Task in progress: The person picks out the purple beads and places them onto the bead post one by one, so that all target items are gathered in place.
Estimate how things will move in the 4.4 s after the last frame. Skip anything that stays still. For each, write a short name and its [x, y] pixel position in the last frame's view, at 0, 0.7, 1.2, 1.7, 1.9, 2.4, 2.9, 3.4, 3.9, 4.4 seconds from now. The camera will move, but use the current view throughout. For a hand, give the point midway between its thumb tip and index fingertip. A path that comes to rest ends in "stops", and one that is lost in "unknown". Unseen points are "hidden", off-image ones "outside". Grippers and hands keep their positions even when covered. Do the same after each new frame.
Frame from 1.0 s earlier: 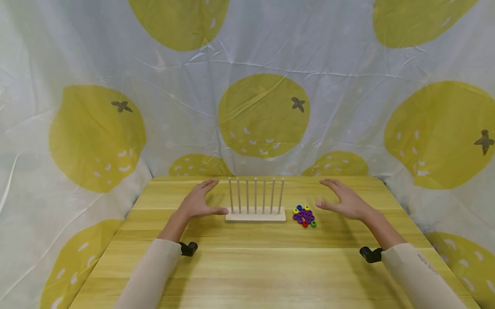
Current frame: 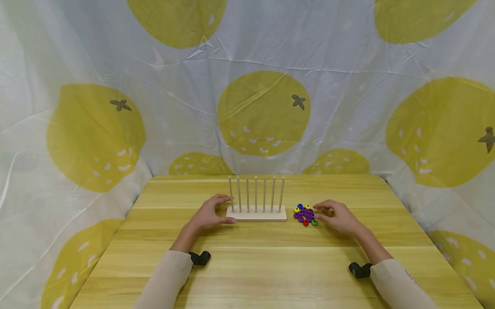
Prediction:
purple bead: [312, 216] [312, 216] [313, 216] [313, 214] [315, 211] [307, 194] [296, 177] [281, 170] [260, 169] [242, 171]
right hand: [311, 213] [310, 215] [309, 217] [309, 217] [310, 213] [302, 197] [292, 180] [276, 172] [255, 171] [237, 173]

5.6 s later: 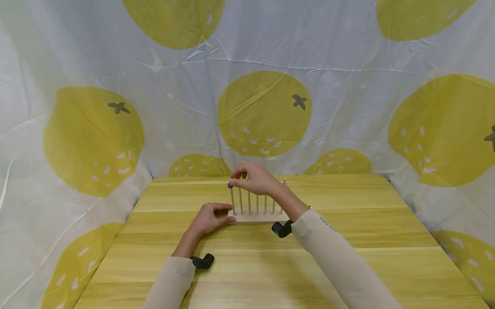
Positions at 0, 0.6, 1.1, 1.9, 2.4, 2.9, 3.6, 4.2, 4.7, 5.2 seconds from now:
purple bead: [230, 185] [234, 213] stops
purple bead: [312, 213] [312, 213] [312, 213] [312, 213] [312, 213] [312, 213] [312, 212] [314, 206] [308, 191] [300, 175]
right hand: [225, 183] [236, 179] [261, 177] [303, 194] [310, 206] [311, 211] [308, 214] [310, 209] [304, 193] [296, 178]

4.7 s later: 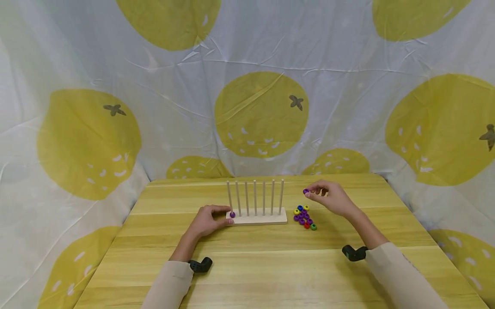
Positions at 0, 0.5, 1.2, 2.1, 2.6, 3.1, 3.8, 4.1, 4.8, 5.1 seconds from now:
purple bead: [306, 191] [298, 176] [267, 170] [233, 176] [229, 179] [228, 180] [232, 212] stops
right hand: [302, 194] [294, 179] [262, 173] [227, 179] [223, 182] [222, 184] [232, 180] [248, 176] [283, 179] [294, 186]

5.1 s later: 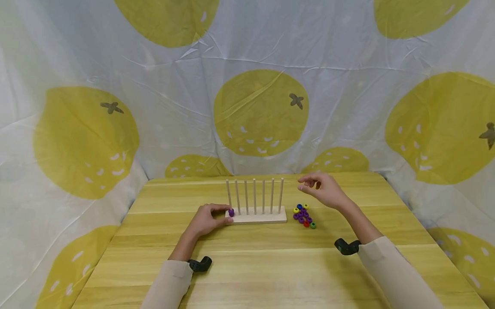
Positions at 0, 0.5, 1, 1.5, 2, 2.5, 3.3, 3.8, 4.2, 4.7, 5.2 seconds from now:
purple bead: [309, 221] [309, 221] [309, 221] [309, 221] [309, 220] [311, 216] [313, 215] [310, 197] [298, 181] [277, 173] [257, 170]
right hand: [293, 185] [303, 197] [308, 209] [309, 217] [305, 217] [307, 217] [308, 217] [304, 200] [293, 185] [272, 176] [251, 172]

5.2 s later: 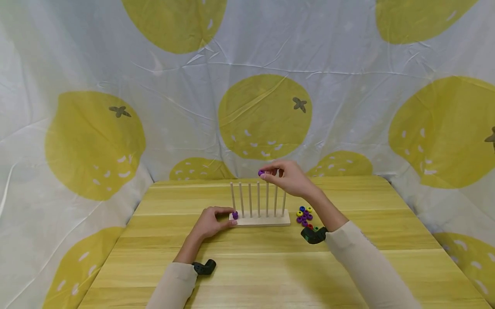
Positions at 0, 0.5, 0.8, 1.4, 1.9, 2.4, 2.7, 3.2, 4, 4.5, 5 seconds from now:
purple bead: [261, 173] [244, 171] [235, 176] [231, 181] [231, 183] [235, 211] stops
right hand: [255, 175] [238, 175] [229, 179] [224, 185] [224, 186] [227, 184] [238, 181] [267, 179] [301, 195] [307, 207] [308, 214]

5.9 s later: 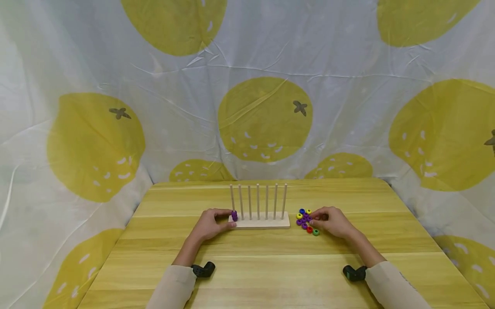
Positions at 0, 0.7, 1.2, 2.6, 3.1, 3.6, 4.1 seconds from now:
purple bead: [309, 218] [314, 209] [308, 193] [268, 174] [247, 177] [233, 180] [230, 183]
right hand: [306, 221] [309, 212] [303, 196] [263, 177] [242, 180] [228, 183] [225, 186]

